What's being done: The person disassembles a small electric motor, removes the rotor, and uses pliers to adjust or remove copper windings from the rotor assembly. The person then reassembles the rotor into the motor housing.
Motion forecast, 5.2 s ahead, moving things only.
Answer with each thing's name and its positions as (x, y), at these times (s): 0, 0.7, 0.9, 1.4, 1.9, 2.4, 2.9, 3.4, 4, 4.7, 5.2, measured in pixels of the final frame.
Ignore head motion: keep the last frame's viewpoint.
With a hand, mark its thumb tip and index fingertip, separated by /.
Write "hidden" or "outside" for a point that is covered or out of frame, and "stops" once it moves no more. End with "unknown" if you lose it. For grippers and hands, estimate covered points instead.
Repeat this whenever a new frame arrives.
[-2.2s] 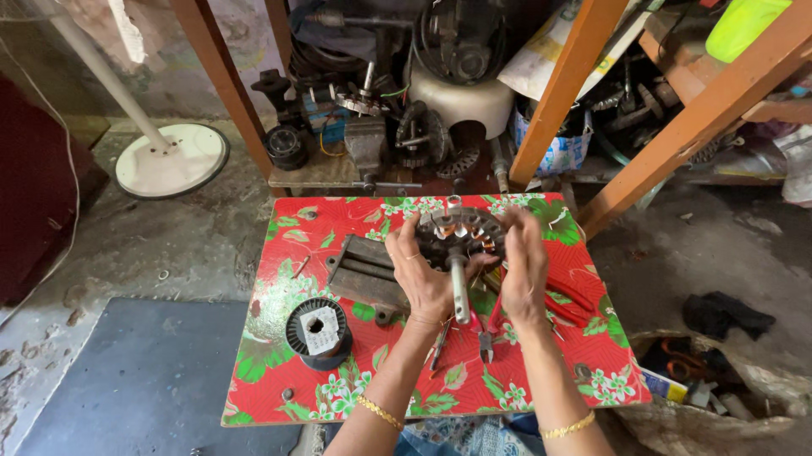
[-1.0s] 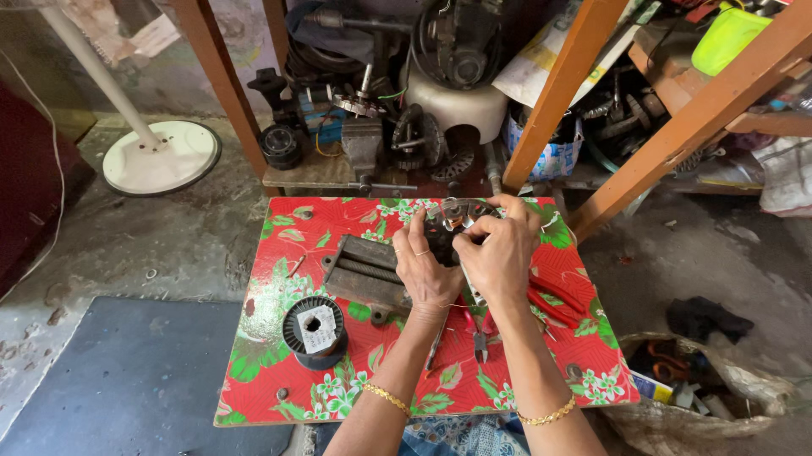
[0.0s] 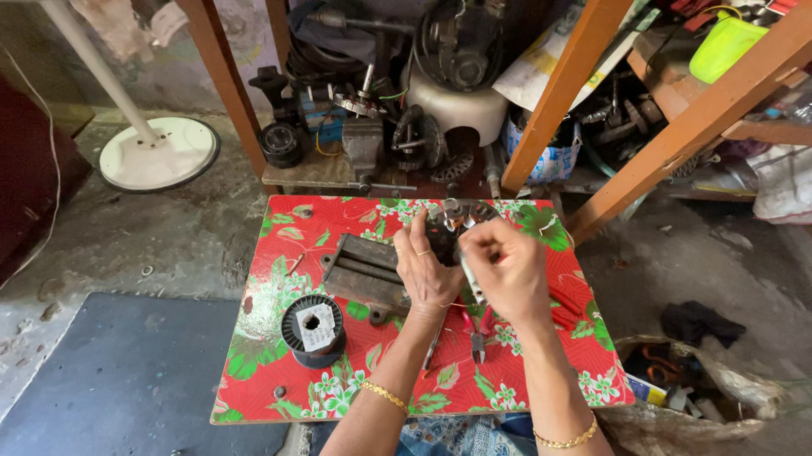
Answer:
left hand: (467, 245)/(418, 208) (470, 252)/(429, 212) (471, 253)/(431, 211) (473, 254)/(433, 209) (474, 257)/(437, 212) (476, 262)/(437, 211) (483, 263)/(441, 209) (479, 265)/(442, 209) (476, 263)/(440, 209) (480, 265)/(412, 211) (438, 263)/(436, 261)
right hand: (467, 241)/(466, 240) (464, 235)/(474, 221) (464, 236)/(475, 224) (467, 237)/(474, 229) (467, 238)/(478, 227) (470, 237)/(485, 226) (475, 228)/(484, 218) (478, 230)/(491, 222) (479, 229)/(483, 222) (481, 215)/(483, 229) (476, 212)/(472, 227)

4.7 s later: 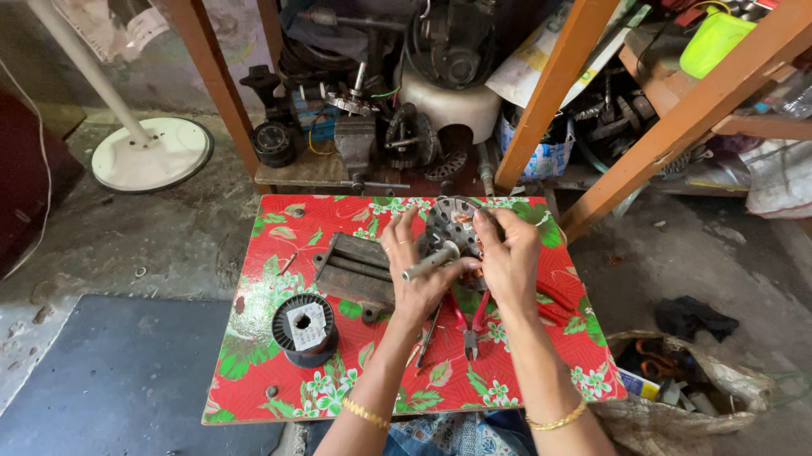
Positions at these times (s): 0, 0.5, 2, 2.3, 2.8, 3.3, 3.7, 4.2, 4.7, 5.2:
round metal motor rotor with shaft and copper windings: (457, 238) (456, 239) (446, 247) (447, 245) (447, 246) (449, 245) (448, 246) (444, 245) (440, 247) (448, 242)
left hand: (476, 262)/(408, 208) (434, 261)/(432, 258) (436, 222)/(439, 239) (435, 219)/(435, 238) (430, 217)/(433, 235) (434, 224)/(439, 234) (434, 226)/(443, 233) (430, 222)/(432, 237) (422, 227)/(430, 236) (427, 230)/(427, 227)
right hand: (477, 212)/(479, 226) (472, 209)/(467, 224) (471, 217)/(469, 242) (473, 217)/(468, 240) (471, 216)/(465, 235) (474, 216)/(470, 240) (472, 217)/(468, 238) (462, 219)/(462, 238) (459, 218)/(460, 238) (470, 214)/(464, 233)

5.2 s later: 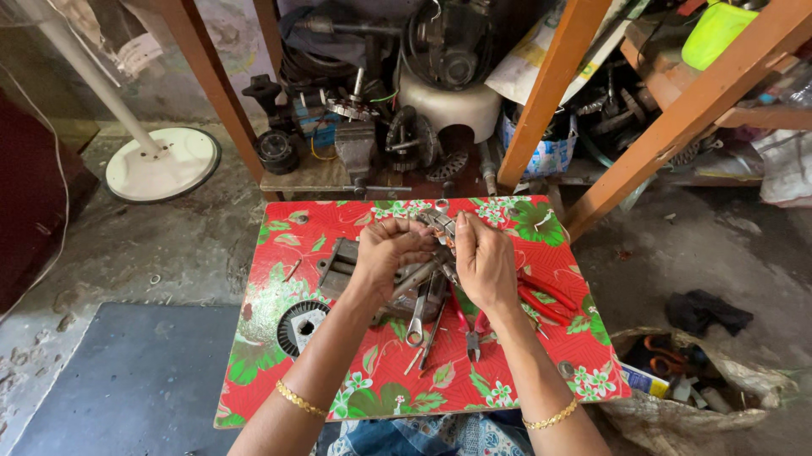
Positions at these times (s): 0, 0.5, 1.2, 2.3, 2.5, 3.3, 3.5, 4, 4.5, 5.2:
round metal motor rotor with shaft and copper windings: (443, 243) (444, 243) (446, 243) (440, 269) (437, 271) (422, 261) (418, 265) (428, 264) (422, 260) (422, 258)
left hand: (423, 231)/(423, 228) (418, 230)/(424, 229) (419, 228)/(425, 228) (458, 280)/(437, 241) (453, 285)/(432, 239) (422, 285)/(416, 261) (413, 285)/(416, 257) (423, 286)/(422, 243) (429, 288)/(418, 253) (433, 286)/(426, 256)
right hand: (462, 215)/(458, 234) (462, 215)/(460, 237) (463, 216)/(462, 237) (466, 278)/(477, 233) (467, 280)/(479, 233) (441, 253)/(439, 235) (425, 261)/(425, 233) (438, 248)/(434, 232) (423, 246)/(420, 233) (423, 241)/(417, 227)

